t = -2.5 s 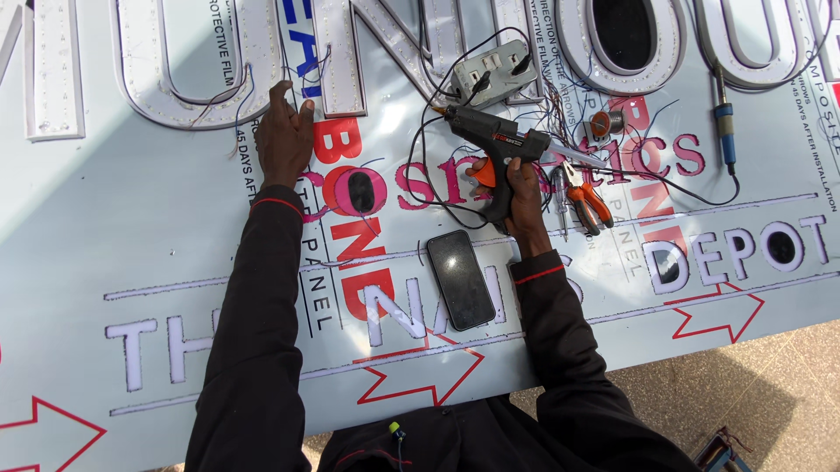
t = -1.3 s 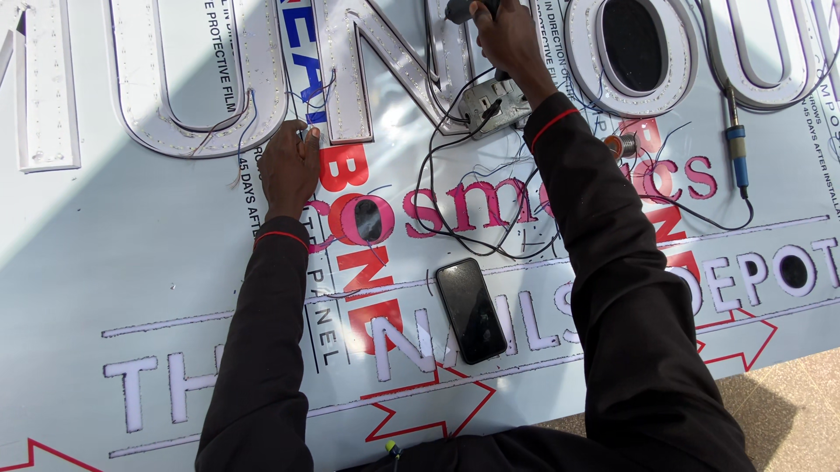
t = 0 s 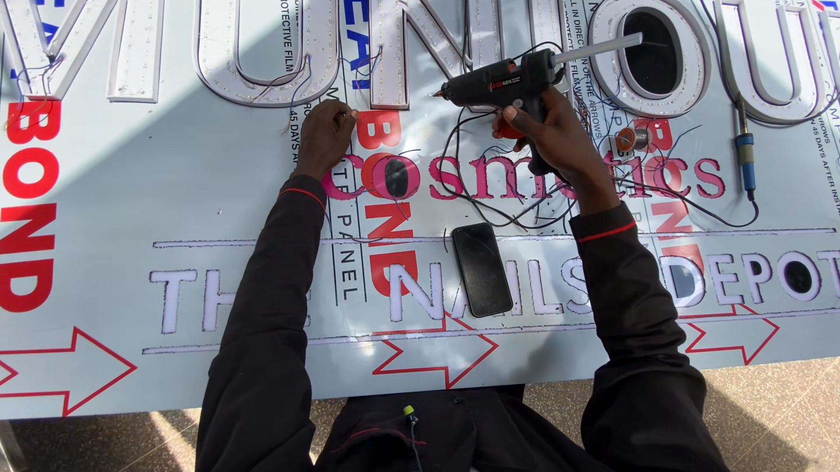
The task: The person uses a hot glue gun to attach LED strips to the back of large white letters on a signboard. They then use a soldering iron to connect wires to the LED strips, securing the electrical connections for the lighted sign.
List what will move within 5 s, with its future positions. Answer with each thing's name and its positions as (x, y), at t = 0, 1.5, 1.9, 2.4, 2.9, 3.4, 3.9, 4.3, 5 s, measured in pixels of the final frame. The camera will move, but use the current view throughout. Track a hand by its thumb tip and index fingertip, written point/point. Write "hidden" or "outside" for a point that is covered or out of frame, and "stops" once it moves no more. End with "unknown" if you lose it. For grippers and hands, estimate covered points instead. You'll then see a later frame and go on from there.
black and orange hot glue gun: (509, 87) (459, 103) (441, 68) (355, 25) (353, 26) (356, 13) (353, 26) (403, 9) (433, 29)
left hand: (360, 106)/(353, 114) (244, 98)/(203, 76) (251, 95)/(205, 81) (248, 91)/(198, 75) (247, 90)/(205, 80) stops
right hand: (506, 116)/(507, 96) (459, 126)/(455, 120) (448, 93)/(445, 82) (341, 39)/(353, 25) (335, 41)/(349, 14) (337, 21)/outside (340, 36)/(349, 21) (399, 13)/(404, 5) (425, 43)/(431, 33)

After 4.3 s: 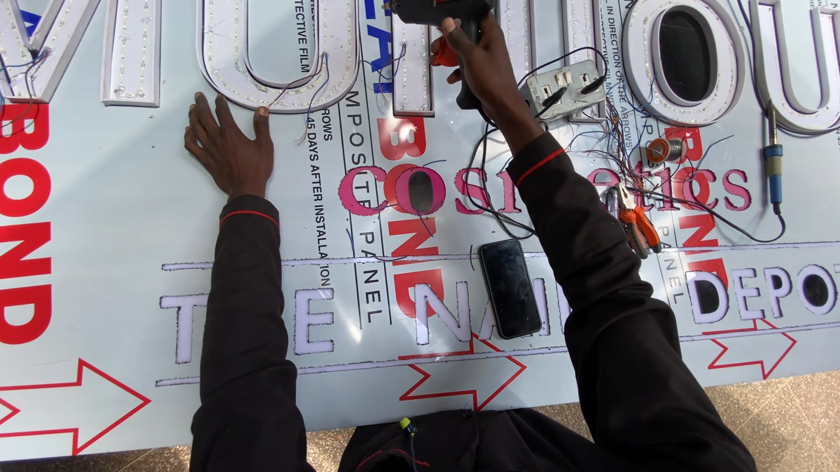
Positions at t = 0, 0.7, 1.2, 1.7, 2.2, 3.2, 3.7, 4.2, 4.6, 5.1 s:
black and orange hot glue gun: (444, 13) (472, 34) (457, 38) (451, 36) (448, 38) (454, 35) stops
right hand: (441, 20)/(442, 7) (464, 50)/(467, 37) (440, 48)/(452, 34) (435, 50)/(447, 30) (434, 49)/(446, 29) (440, 54)/(453, 35) (435, 52)/(450, 29) (436, 51)/(452, 28) stops

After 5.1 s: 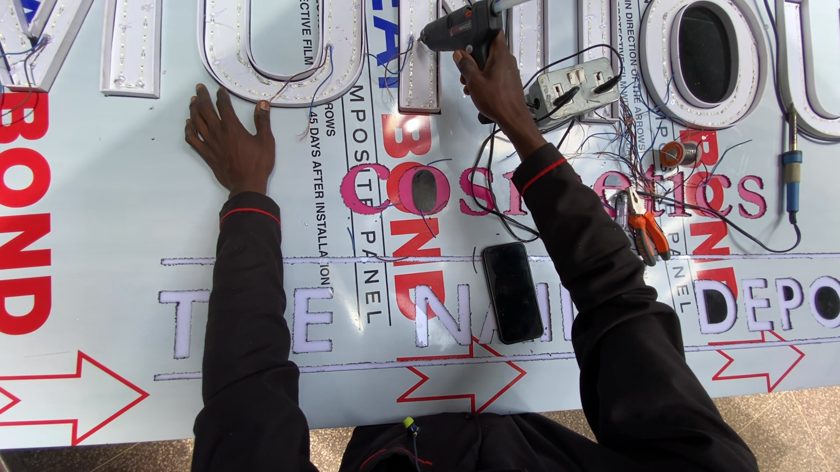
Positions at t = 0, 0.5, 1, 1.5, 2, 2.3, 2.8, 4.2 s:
black and orange hot glue gun: (463, 29) (465, 28) (480, 44) (495, 71) (497, 84) (512, 118) (538, 154) (540, 143)
left hand: (265, 87)/(218, 76) (265, 86)/(218, 76) (264, 87)/(218, 76) (265, 86)/(219, 75) (264, 91)/(219, 79) (266, 93)/(220, 82) (264, 93)/(219, 80) outside
right hand: (450, 46)/(464, 26) (449, 47)/(467, 24) (466, 66)/(475, 49) (493, 93)/(492, 84) (491, 108)/(491, 98) (509, 142)/(511, 139) (531, 178)/(525, 179) (537, 167)/(525, 159)

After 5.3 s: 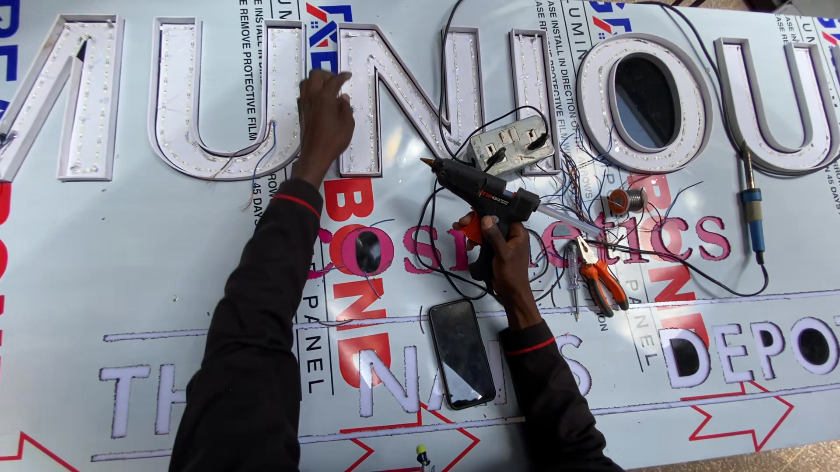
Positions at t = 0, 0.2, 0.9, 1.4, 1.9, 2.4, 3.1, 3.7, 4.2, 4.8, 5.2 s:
black and orange hot glue gun: (488, 195) (478, 200) (414, 63) (408, 56) (405, 60) (420, 64) (551, 232) (545, 244) (473, 129) (440, 110) (441, 109)
left hand: (346, 95)/(355, 66) (365, 153)/(350, 124) (393, 173)/(343, 122) (393, 173)/(345, 121) (394, 172)/(344, 122) (398, 173)/(338, 120) (397, 182)/(340, 130) stops
right hand: (486, 225)/(476, 214) (479, 226)/(470, 216) (395, 62)/(405, 67) (391, 63)/(402, 62) (391, 66)/(401, 65) (406, 82)/(416, 77) (555, 258)/(536, 234) (557, 271)/(536, 246) (480, 146)/(471, 142) (428, 106)/(434, 112) (424, 107)/(432, 114)

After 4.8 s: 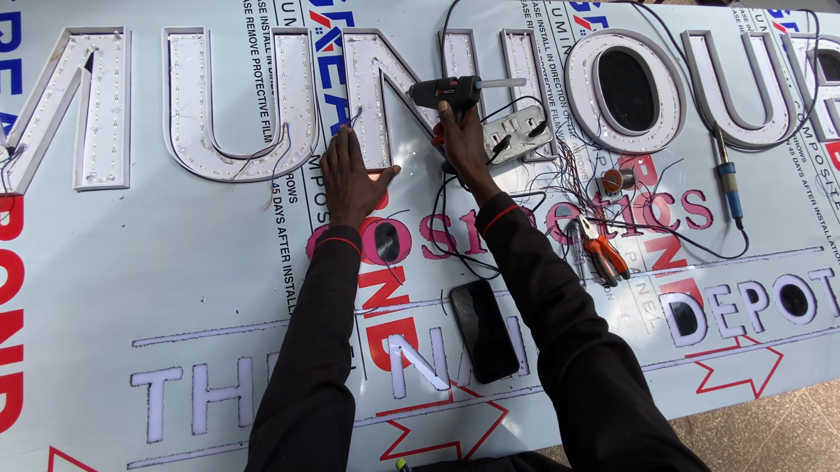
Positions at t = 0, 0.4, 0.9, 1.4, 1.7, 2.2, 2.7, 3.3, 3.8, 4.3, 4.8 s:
black and orange hot glue gun: (448, 93) (449, 92) (474, 118) (551, 195) (581, 212) (581, 214) (620, 197) (625, 201) (616, 201) (605, 206) (604, 206)
white power strip with black plugs: (516, 134) (516, 134) (516, 134) (516, 134) (516, 134) (516, 134) (516, 134) (516, 137) (404, 92) (430, 42) (428, 54)
left hand: (407, 165)/(355, 125) (408, 165)/(354, 125) (407, 166)/(355, 126) (408, 168)/(355, 126) (410, 167)/(355, 125) (411, 166)/(359, 127) (488, 177)/(464, 113) (521, 166)/(512, 91) (422, 112)/(386, 66) (452, 38)/(418, 1) unknown
right hand: (438, 89)/(440, 96) (435, 90)/(440, 98) (472, 128)/(469, 128) (556, 214)/(542, 204) (592, 229)/(570, 213) (593, 232)/(568, 214) (637, 222)/(603, 214) (640, 221)/(607, 215) (633, 224)/(600, 213) (622, 228)/(592, 216) (624, 231)/(593, 218)

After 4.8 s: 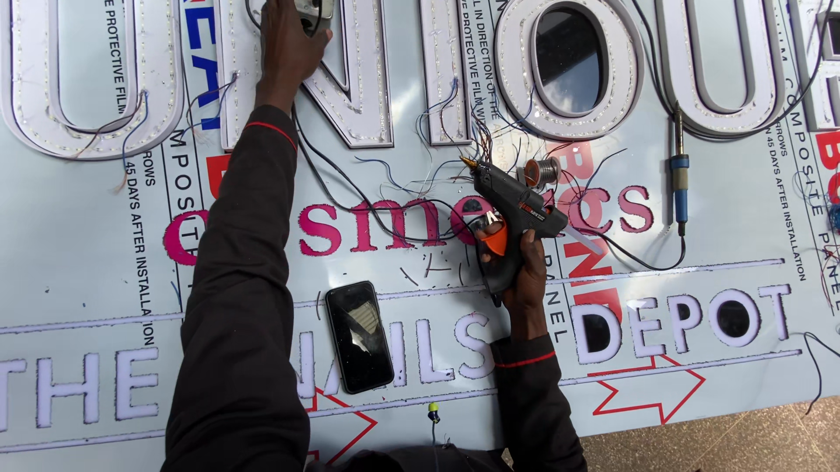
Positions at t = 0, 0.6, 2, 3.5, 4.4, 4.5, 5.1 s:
black and orange hot glue gun: (516, 206) (468, 177) (400, 104) (508, 170) (529, 166) (525, 164) (514, 160)
right hand: (531, 237)/(505, 218) (477, 203)/(459, 187) (388, 123)/(406, 102) (522, 196)/(497, 171) (540, 189)/(516, 171) (536, 188)/(511, 171) (524, 184)/(498, 168)

